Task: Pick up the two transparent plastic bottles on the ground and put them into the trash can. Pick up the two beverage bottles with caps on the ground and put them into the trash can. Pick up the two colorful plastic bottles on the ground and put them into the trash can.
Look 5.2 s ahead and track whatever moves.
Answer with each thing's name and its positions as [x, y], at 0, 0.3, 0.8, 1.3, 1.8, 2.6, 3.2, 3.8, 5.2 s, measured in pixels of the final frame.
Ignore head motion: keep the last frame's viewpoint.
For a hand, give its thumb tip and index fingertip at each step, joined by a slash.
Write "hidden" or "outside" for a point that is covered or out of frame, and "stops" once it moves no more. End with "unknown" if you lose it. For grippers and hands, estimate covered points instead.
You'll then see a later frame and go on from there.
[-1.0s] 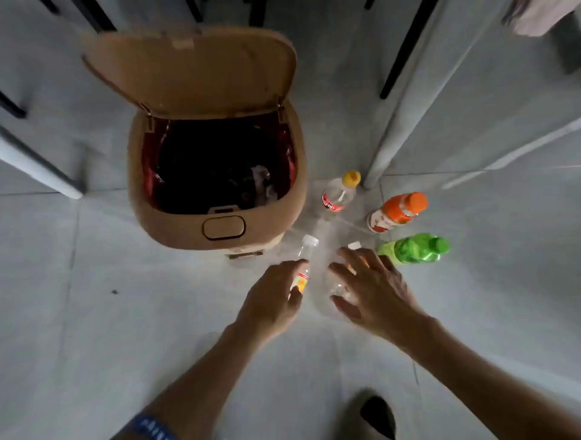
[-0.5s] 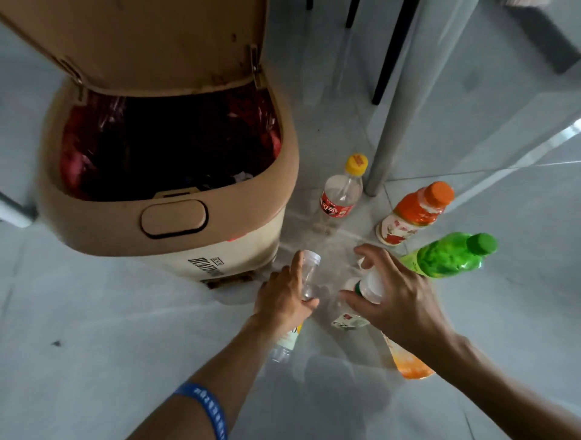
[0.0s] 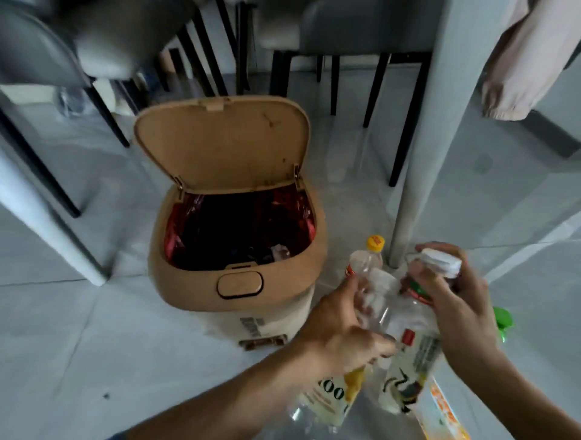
clear bottle with yellow flower label: [345, 363] [264, 116] [221, 224] [229, 215] [242, 215] [262, 215] stops
clear bottle with white label and green neck band: [411, 343] [390, 186] [267, 203] [273, 231] [276, 225] [281, 217] stops
cola bottle with yellow cap and red label: [365, 263] [365, 263] [365, 263] [365, 263] [365, 263] [394, 280] [213, 95] [201, 214] [213, 227]
orange and white bottle with orange cap: [425, 283] [425, 283] [425, 283] [425, 283] [425, 283] [427, 287] [304, 84] [251, 231] [250, 238]
green plastic bottle: [498, 325] [498, 325] [498, 325] [498, 325] [498, 325] [498, 325] [498, 325] hidden [485, 337]
left hand: [394, 348]/[386, 297] [327, 23]/outside [241, 218]/[235, 181] [221, 208]/[229, 196] [289, 182]/[303, 164] [405, 269]/[414, 247] outside [208, 183]/[187, 176] [418, 337]/[392, 331]
right hand: [414, 265]/[419, 259] [436, 52]/[458, 54] [246, 165]/[263, 138] [273, 204]/[267, 196] [318, 201]/[312, 188] [426, 275]/[424, 251] [330, 4]/outside [239, 219]/[245, 199] [487, 331]/[470, 300]

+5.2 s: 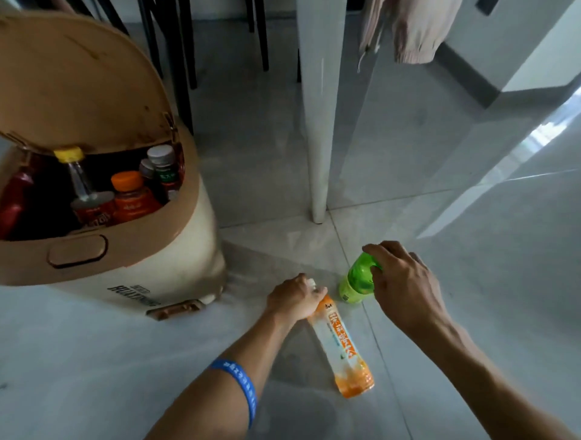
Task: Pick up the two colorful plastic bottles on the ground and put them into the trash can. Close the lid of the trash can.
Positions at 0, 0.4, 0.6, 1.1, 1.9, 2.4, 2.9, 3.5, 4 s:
slim orange-labelled bottle with white cap: [339, 343] [349, 358] [333, 314] hidden [2, 214] [30, 221] outside hidden hidden
green plastic bottle: [360, 278] [352, 273] [350, 244] hidden [85, 193] [128, 203] [75, 200] hidden hidden
brown trash can lid: [77, 83] [77, 83] [77, 83] [77, 83] [77, 83] [77, 83] [77, 83] [107, 176] [110, 178]
left hand: [327, 286]/[308, 285] [333, 298]/[321, 289] [331, 265]/[323, 264] unknown
right hand: [376, 273]/[364, 246] [355, 273]/[353, 246] [350, 239]/[364, 204] unknown

